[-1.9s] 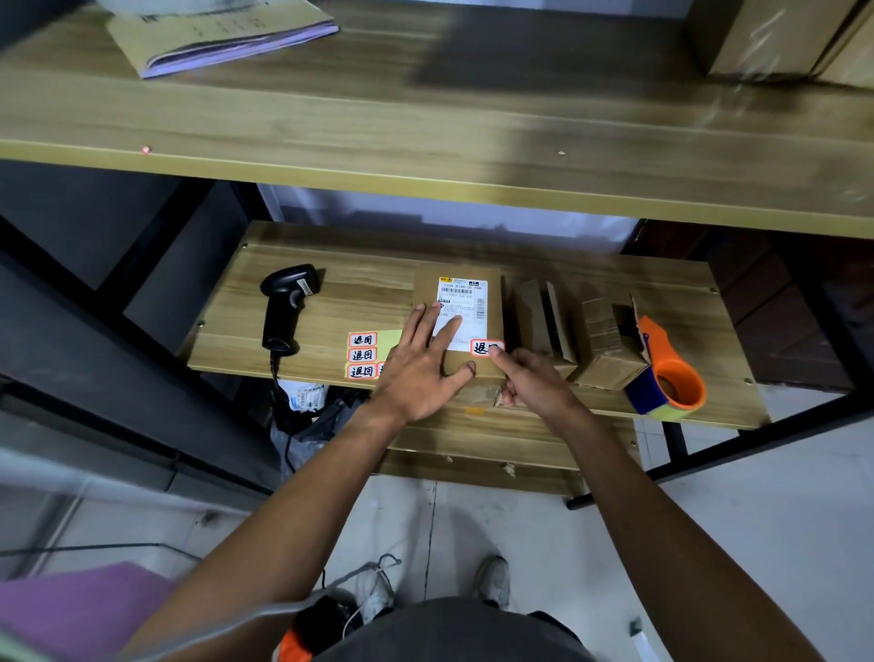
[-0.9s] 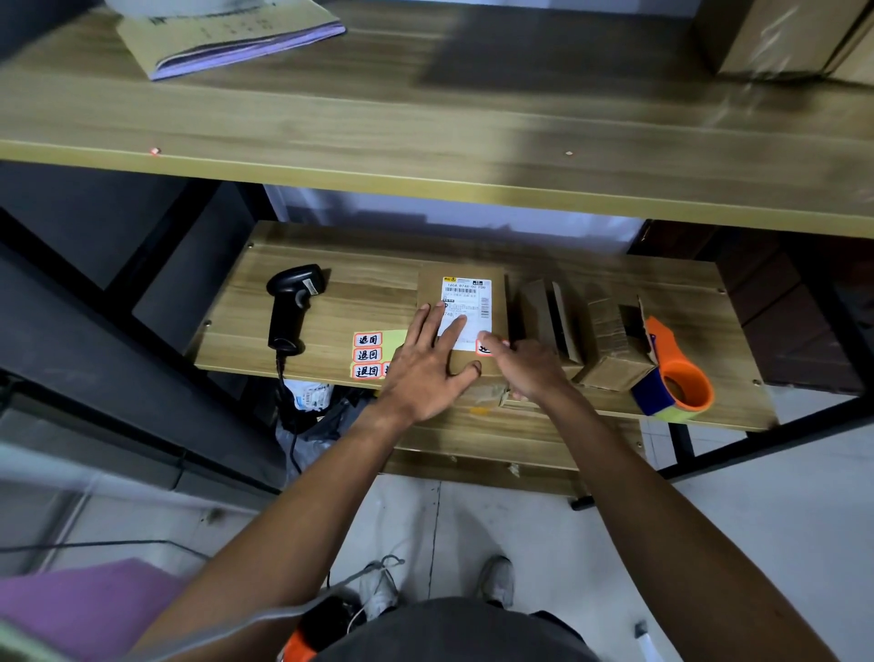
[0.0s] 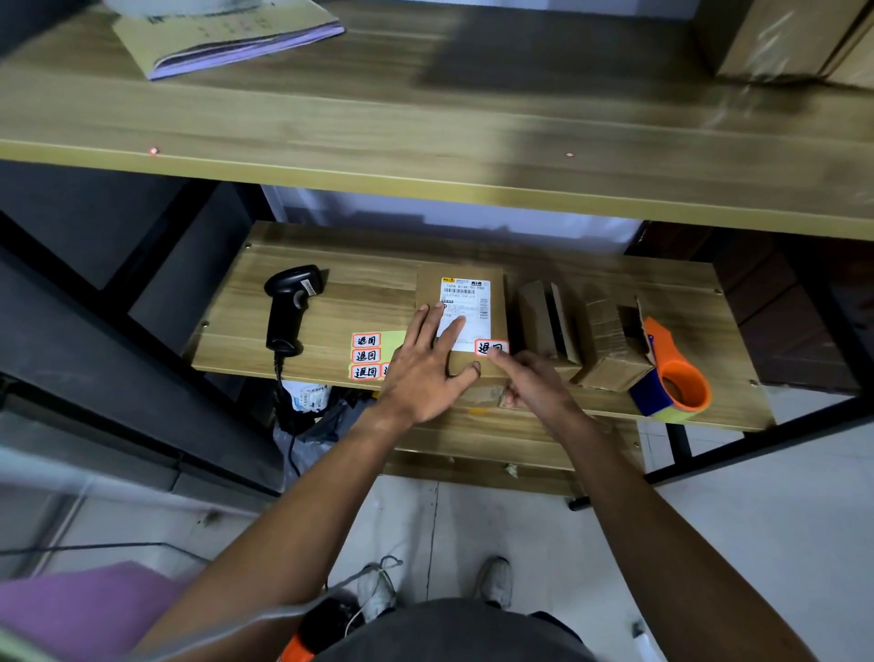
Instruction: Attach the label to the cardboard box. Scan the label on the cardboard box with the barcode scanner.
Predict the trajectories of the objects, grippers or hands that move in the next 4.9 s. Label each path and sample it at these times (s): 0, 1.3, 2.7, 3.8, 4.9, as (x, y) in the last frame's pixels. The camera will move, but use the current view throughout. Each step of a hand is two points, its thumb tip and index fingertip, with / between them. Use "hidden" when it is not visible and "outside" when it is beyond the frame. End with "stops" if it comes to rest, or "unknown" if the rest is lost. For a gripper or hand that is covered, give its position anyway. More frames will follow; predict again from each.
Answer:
left hand: (475, 360)/(455, 312) (474, 361)/(455, 311) (457, 349)/(453, 309) (290, 338)/(266, 340) (332, 332)/(322, 329)
right hand: (493, 349)/(496, 370) (501, 332)/(495, 363) (488, 354)/(505, 367) (426, 348)/(432, 345) (441, 362)/(444, 362)

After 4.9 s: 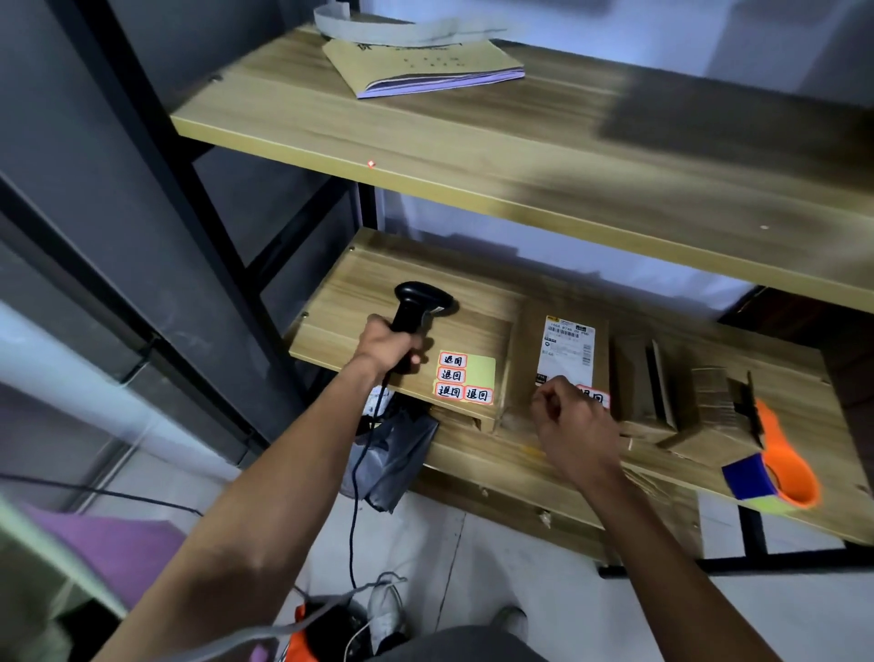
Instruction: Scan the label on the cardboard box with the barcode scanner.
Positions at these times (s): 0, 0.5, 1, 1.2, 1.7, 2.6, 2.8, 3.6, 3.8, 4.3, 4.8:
black barcode scanner: (414, 313) (510, 323) (536, 379) (541, 383) (537, 385) (539, 386) (538, 386) (429, 319) (396, 313) (370, 311) (365, 311)
left hand: (430, 347)/(418, 341) (523, 345)/(516, 349) (551, 395)/(552, 394) (549, 408)/(543, 412) (544, 412)/(533, 430) (545, 418)/(540, 436) (544, 418)/(541, 435) (432, 336)/(434, 328) (395, 325)/(395, 322) (365, 321)/(361, 321) (358, 321)/(342, 328)
right hand: (540, 399)/(542, 400) (596, 393)/(624, 415) (588, 418)/(591, 428) (584, 435)/(591, 435) (581, 452)/(583, 450) (579, 450)/(581, 449) (579, 450)/(583, 451) (576, 450)/(589, 442) (582, 445)/(595, 448) (582, 441)/(586, 444) (560, 446)/(584, 438)

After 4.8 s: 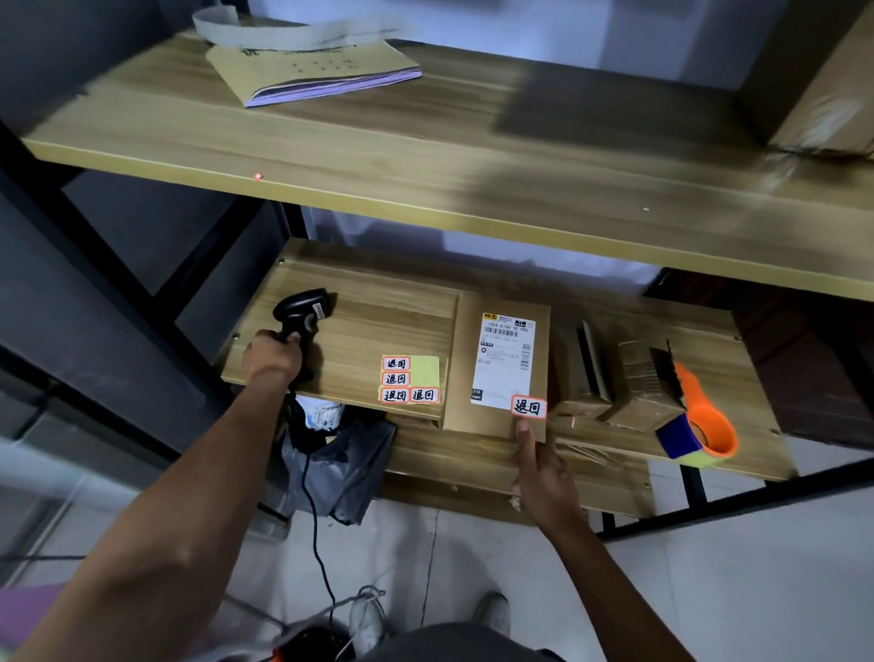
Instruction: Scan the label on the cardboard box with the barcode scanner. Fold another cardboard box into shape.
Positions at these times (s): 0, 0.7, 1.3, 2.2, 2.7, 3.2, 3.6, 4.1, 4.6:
cardboard box with white shipping label: (498, 369) (499, 359) (497, 344) (483, 291) stops
small cardboard box with fragile sticker: (582, 367) (582, 367) (582, 367) (582, 367) (572, 365) (563, 366) (557, 369) (511, 394) (501, 402)
left hand: (293, 336)/(278, 345) (461, 404)/(453, 366) (457, 399)/(450, 364) (471, 356)/(459, 345) (522, 395)/(530, 382) (505, 402)/(514, 390) (497, 397)/(510, 380) (480, 372)/(477, 356) (471, 396)/(458, 372)
right hand: (504, 434)/(528, 422) (524, 391)/(520, 416) (530, 366)/(543, 383) (511, 329)/(523, 329) (559, 390)/(587, 354) (555, 389)/(581, 353) (540, 402)/(586, 361) (534, 408)/(542, 362) (531, 403)/(541, 366)

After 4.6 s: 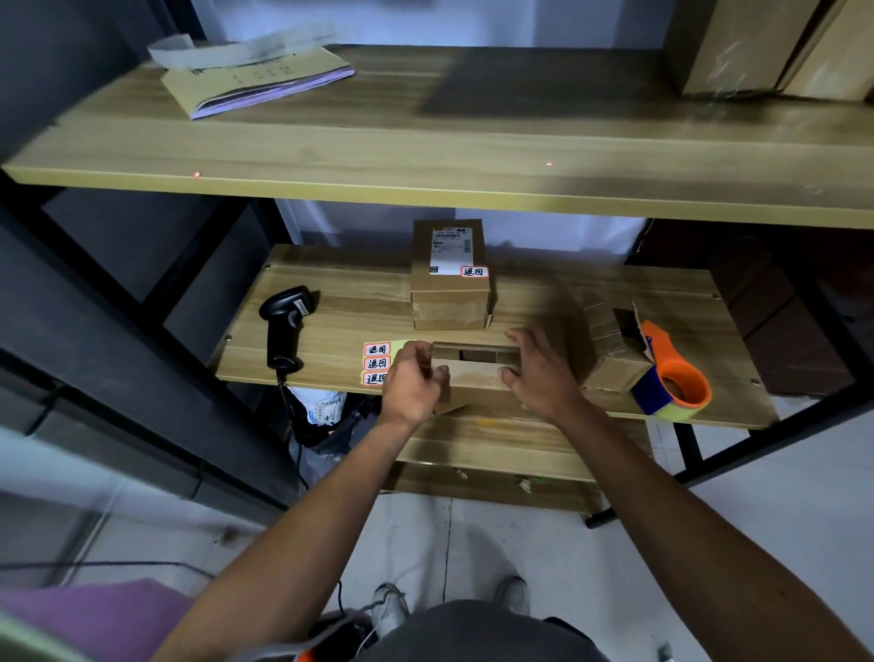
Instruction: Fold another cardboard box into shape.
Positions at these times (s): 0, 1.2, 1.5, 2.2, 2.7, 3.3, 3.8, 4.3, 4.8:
small cardboard box with fragile sticker: (474, 374) (472, 368) (473, 367) (477, 366) (483, 366) (478, 369) (476, 373) (477, 353) (487, 368)
left hand: (444, 370)/(431, 350) (452, 416)/(442, 352) (449, 404)/(443, 350) (458, 415)/(462, 353) (465, 418)/(462, 353) (432, 416)/(455, 371) (450, 407)/(451, 351) (451, 335)/(445, 324) (464, 382)/(457, 379)
right hand: (502, 372)/(510, 336) (494, 394)/(501, 353) (494, 407)/(499, 353) (503, 411)/(502, 356) (513, 415)/(512, 361) (498, 422)/(507, 366) (496, 406)/(503, 358) (495, 364)/(514, 330) (503, 350)/(515, 338)

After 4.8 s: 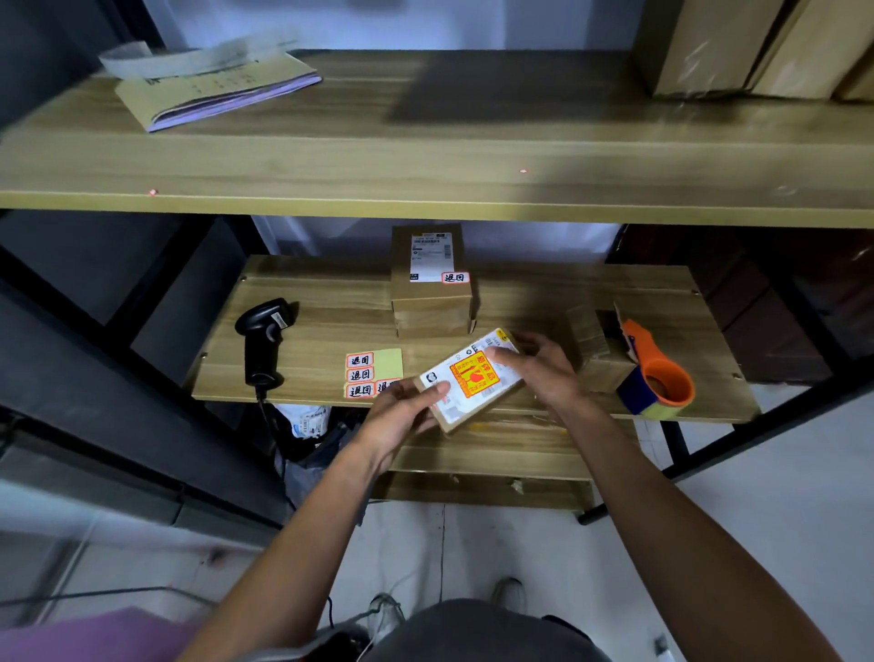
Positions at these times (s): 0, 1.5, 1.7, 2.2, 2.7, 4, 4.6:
small cardboard box with fragile sticker: (471, 378) (464, 354) (464, 358) (464, 362) (475, 351) (465, 372) (468, 375)
left hand: (449, 392)/(442, 390) (443, 368)/(457, 371) (438, 367)/(455, 369) (439, 368)/(454, 371) (430, 376)/(441, 382) (454, 387)/(445, 347) (468, 418)/(457, 360)
right hand: (487, 357)/(499, 344) (470, 377)/(462, 370) (469, 376)/(461, 371) (467, 379)/(460, 375) (476, 386)/(499, 356) (495, 436)/(485, 369) (480, 425)/(486, 366)

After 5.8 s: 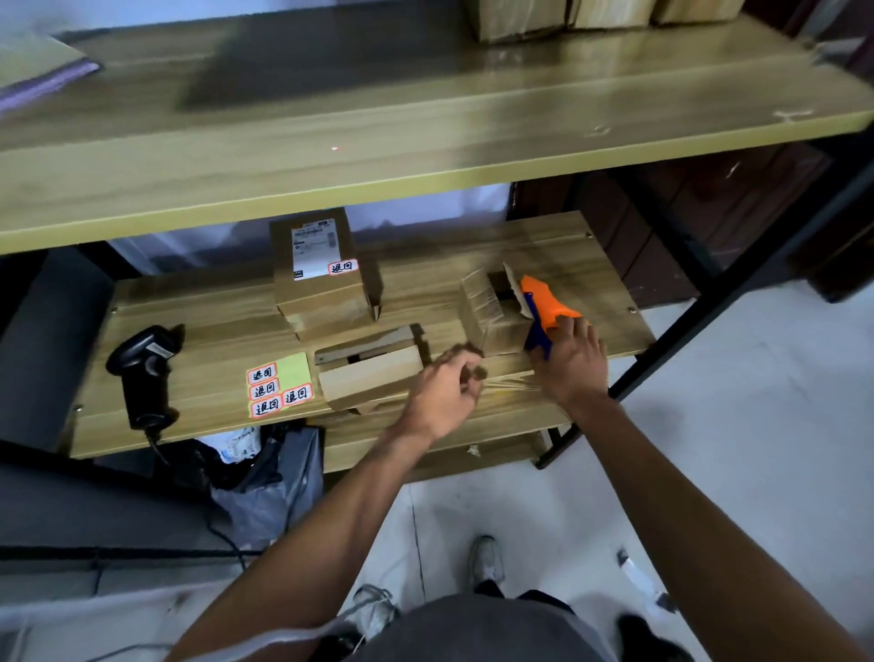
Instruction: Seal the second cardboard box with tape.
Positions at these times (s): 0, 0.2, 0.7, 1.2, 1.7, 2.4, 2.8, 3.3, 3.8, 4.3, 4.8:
orange and blue tape dispenser: (545, 314) (552, 314) (573, 311) (515, 329) (403, 396) (362, 317) (352, 317) (338, 316) (369, 320) (421, 315) (425, 318)
left hand: (476, 375)/(484, 360) (479, 375)/(486, 358) (464, 345)/(473, 332) (431, 292)/(447, 276) (358, 355)/(368, 359) (297, 312)/(304, 321) (284, 322)/(296, 332) (278, 335)/(279, 338) (270, 329)/(271, 343) (269, 359)/(265, 375) (287, 357)/(281, 375)
right hand: (539, 349)/(562, 325) (535, 344)/(554, 327) (569, 343)/(583, 328) (532, 372)/(531, 359) (441, 428)/(431, 406) (347, 272)/(387, 314) (319, 284)/(360, 298) (293, 285)/(339, 299) (339, 293)/(380, 307) (379, 294)/(441, 301) (389, 301)/(444, 287)

